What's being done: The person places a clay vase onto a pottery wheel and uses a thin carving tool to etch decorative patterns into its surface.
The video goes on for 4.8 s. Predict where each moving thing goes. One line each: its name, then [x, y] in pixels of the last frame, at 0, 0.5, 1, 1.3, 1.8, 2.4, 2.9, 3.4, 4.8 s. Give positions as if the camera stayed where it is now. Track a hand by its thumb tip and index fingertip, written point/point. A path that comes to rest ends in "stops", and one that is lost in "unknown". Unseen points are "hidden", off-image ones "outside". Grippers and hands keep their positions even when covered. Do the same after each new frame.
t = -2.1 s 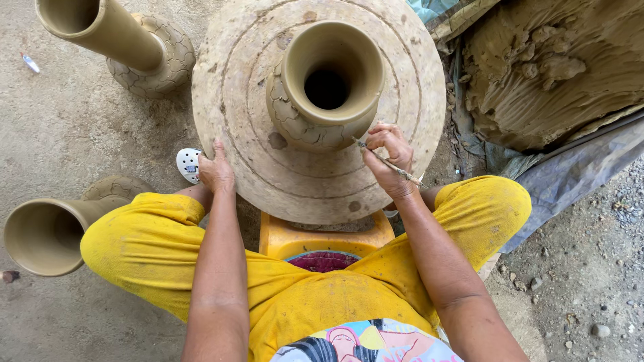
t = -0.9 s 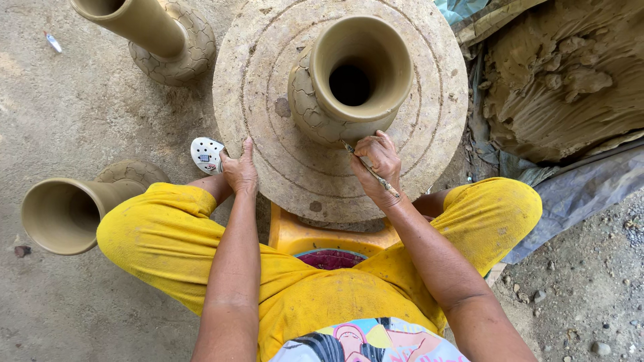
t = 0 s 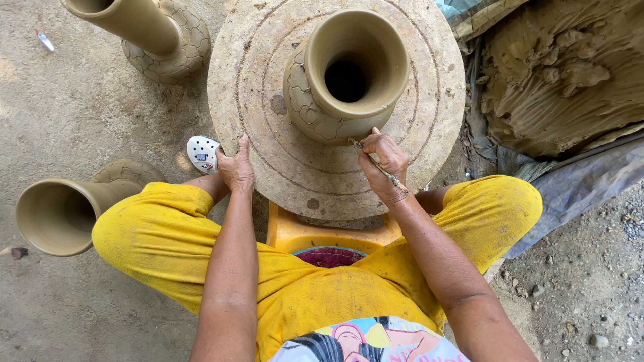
thin clay-covered carving tool: [378, 166] [390, 158] [386, 151] [386, 151] [386, 154] [387, 159] [385, 166] [380, 168] [377, 166]
right hand: [364, 148]/[366, 151] [369, 137]/[373, 138] [367, 134]/[371, 135] [368, 133]/[372, 135] [369, 134]/[374, 138] [369, 139]/[373, 143] [370, 144]/[371, 149] [365, 148]/[369, 152] [359, 148]/[361, 148]

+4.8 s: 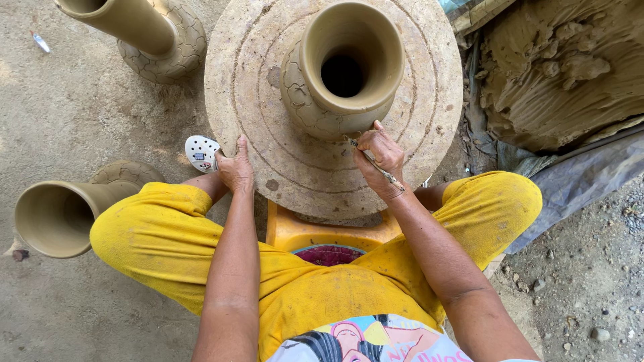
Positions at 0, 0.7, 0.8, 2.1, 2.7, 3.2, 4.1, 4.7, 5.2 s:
thin clay-covered carving tool: [376, 165] [384, 165] [385, 164] [388, 147] [387, 150] [389, 159] [383, 171] [384, 161] [374, 164]
left hand: [244, 137]/[221, 147] [244, 136]/[219, 147] [244, 136]/[220, 146] [244, 135]/[223, 144] [243, 134]/[222, 144] [244, 134]/[221, 143] [243, 132]/[221, 141] [236, 120]/[213, 136] [240, 139]/[219, 152]
right hand: [358, 146]/[360, 147] [367, 145]/[369, 148] [368, 146]/[370, 148] [369, 127]/[372, 130] [370, 132]/[375, 135] [373, 139]/[376, 143] [367, 145]/[368, 149] [364, 144]/[370, 144] [357, 146]/[361, 146]

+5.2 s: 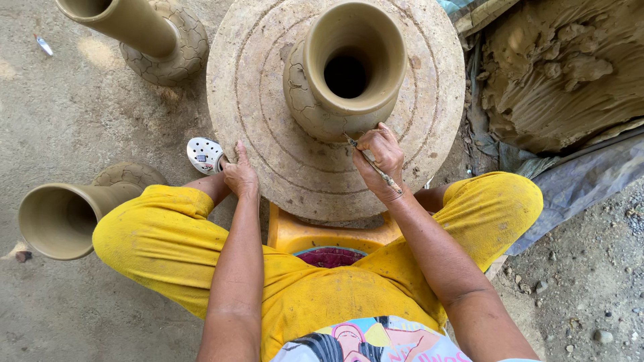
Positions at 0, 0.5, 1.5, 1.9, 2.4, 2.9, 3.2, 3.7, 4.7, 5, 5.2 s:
thin clay-covered carving tool: [374, 166] [380, 165] [392, 146] [388, 143] [387, 142] [389, 146] [390, 149] [389, 158] [384, 172] stops
right hand: [357, 148]/[361, 148] [362, 146]/[366, 147] [370, 128]/[373, 129] [369, 125]/[370, 127] [370, 126]/[372, 127] [371, 129]/[374, 131] [372, 133]/[375, 134] [372, 138]/[374, 141] [371, 145]/[369, 146] stops

